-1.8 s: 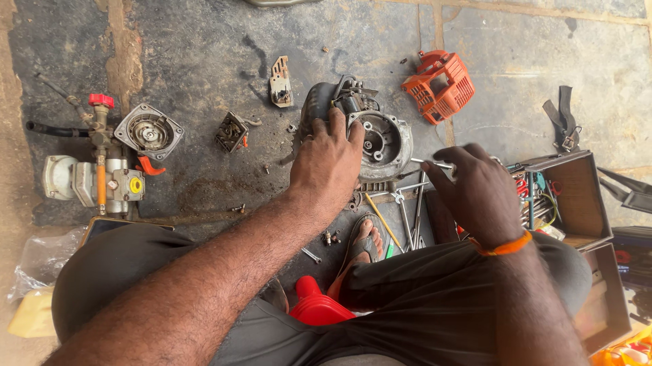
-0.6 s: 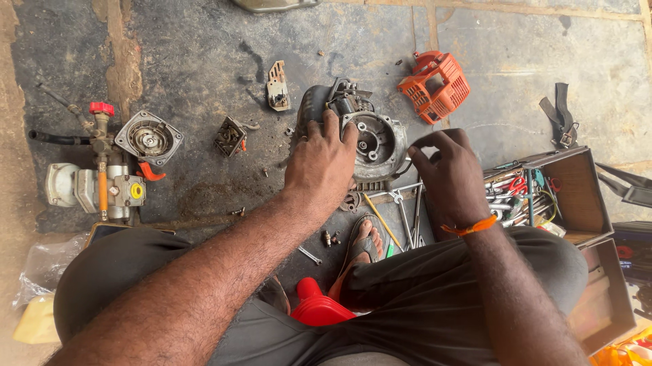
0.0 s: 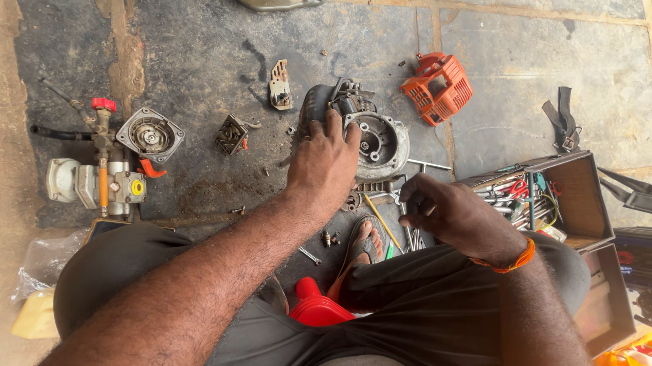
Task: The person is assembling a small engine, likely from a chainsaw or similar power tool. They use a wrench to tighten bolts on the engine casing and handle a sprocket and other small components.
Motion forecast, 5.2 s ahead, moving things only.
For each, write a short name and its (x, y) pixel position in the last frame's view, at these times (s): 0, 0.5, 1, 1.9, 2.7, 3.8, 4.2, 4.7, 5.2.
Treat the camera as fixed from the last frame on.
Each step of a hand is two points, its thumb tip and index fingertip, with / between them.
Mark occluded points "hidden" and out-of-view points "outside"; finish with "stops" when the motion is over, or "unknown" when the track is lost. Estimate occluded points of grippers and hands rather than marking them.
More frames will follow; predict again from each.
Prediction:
dark hex key wrench: (399, 201) (386, 169) (389, 159) hidden (406, 168) (406, 185) (407, 172) stops
left hand: (344, 173)/(342, 121) (340, 167)/(344, 120) (342, 167)/(346, 118) (346, 172)/(343, 119) (354, 187)/(344, 121) stops
right hand: (401, 223)/(407, 202) (370, 175)/(392, 158) (385, 164)/(401, 150) (420, 155)/(413, 126) (410, 174)/(407, 157) (409, 184)/(414, 182) (417, 179)/(414, 172) (413, 180)/(409, 173) (421, 189)/(405, 167)

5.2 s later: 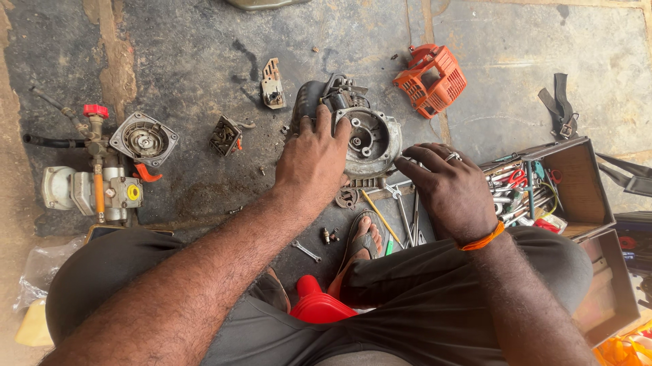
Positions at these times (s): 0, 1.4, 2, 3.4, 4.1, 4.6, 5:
right hand: (416, 181)/(399, 160) (415, 171)/(416, 164) (407, 173)/(404, 167) (390, 165)/(395, 157) (406, 171)/(404, 163) stops

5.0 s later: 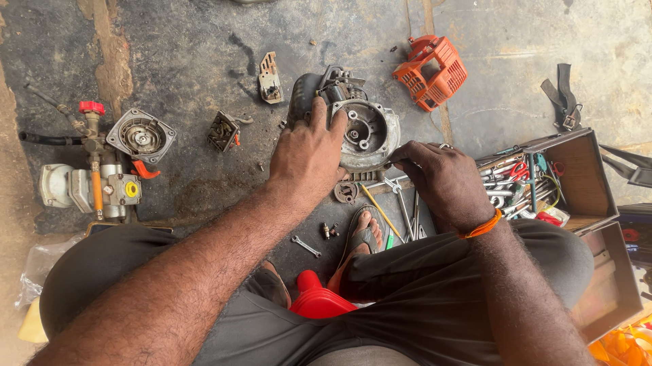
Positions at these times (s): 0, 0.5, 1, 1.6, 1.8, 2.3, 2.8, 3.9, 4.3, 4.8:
dark hex key wrench: (392, 163) (387, 163) (394, 164) (398, 159) (399, 162) (396, 178) (368, 171) (400, 158) stops
right hand: (400, 167)/(399, 160) (400, 171)/(392, 162) (392, 174)/(403, 162) (403, 163)/(403, 157) (410, 166)/(415, 162) (395, 184)/(402, 169) (367, 178)/(372, 160) (412, 164)/(411, 158) (409, 163)/(405, 156) (406, 165)/(403, 157)

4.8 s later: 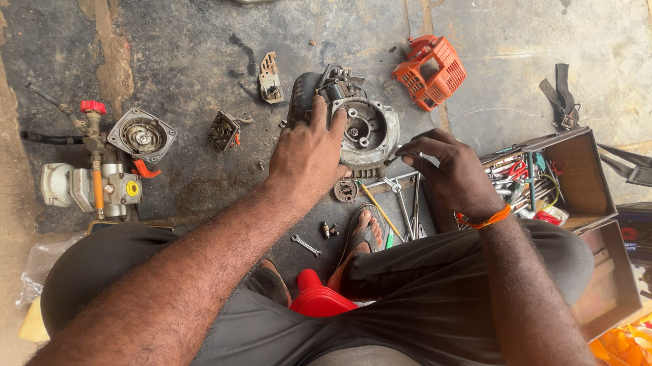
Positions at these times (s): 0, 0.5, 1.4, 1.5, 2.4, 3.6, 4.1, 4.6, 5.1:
dark hex key wrench: (398, 156) (397, 154) (381, 166) (382, 161) (398, 148) stops
left hand: (346, 176)/(336, 107) (350, 175)/(336, 107) (358, 170)/(336, 107) (360, 167)/(336, 105) (363, 177)/(347, 88) (359, 180)/(355, 88) (362, 179)/(356, 88) stops
right hand: (405, 163)/(402, 155) (403, 162)/(401, 154) (385, 160)/(402, 148) (385, 157)/(398, 148) (411, 150)/(404, 142) (410, 151)/(403, 145) (407, 150)/(403, 144) (406, 152)/(401, 145) (409, 154)/(416, 149)

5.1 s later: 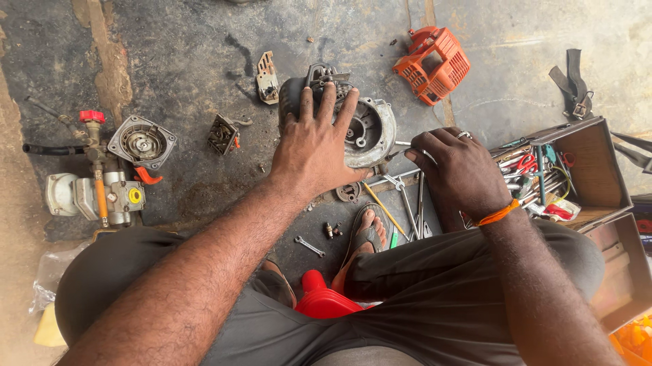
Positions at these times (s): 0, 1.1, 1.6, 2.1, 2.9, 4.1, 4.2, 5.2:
dark hex key wrench: (398, 154) (389, 154) (398, 150) (399, 140) (396, 141) (394, 142) (395, 144) (394, 151)
left hand: (365, 180)/(350, 89) (370, 167)/(347, 79) stops
right hand: (409, 157)/(417, 151) (390, 151)/(410, 136) (404, 148)/(407, 124) (407, 145)/(406, 136) (404, 146)/(403, 136) (415, 148)/(396, 128) (410, 149)/(397, 131) (397, 152)/(424, 145)

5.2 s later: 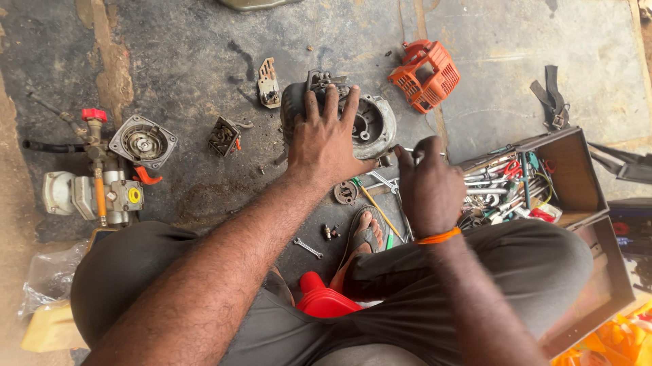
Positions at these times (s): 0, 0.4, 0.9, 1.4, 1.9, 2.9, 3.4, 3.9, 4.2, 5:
dark hex key wrench: (394, 153) (382, 156) (394, 141) (404, 142) (395, 142) hidden hidden hidden hidden (395, 139)
left hand: (374, 169)/(351, 87) (381, 164)/(352, 84) (375, 167)/(351, 83) (375, 168)/(351, 85) (371, 169)/(350, 87) (368, 176)/(348, 88) (371, 145)/(343, 52) (337, 130)/(295, 62) (349, 125)/(313, 62) (363, 176)/(346, 86)
right hand: (397, 153)/(422, 146) (382, 154)/(398, 142) (404, 140)/(403, 134) (412, 145)/(411, 137) (401, 146)/(400, 138) (372, 207)/(367, 197) (264, 217)/(257, 208) (241, 204)/(230, 196) (296, 230)/(284, 230) (405, 142)/(404, 137)

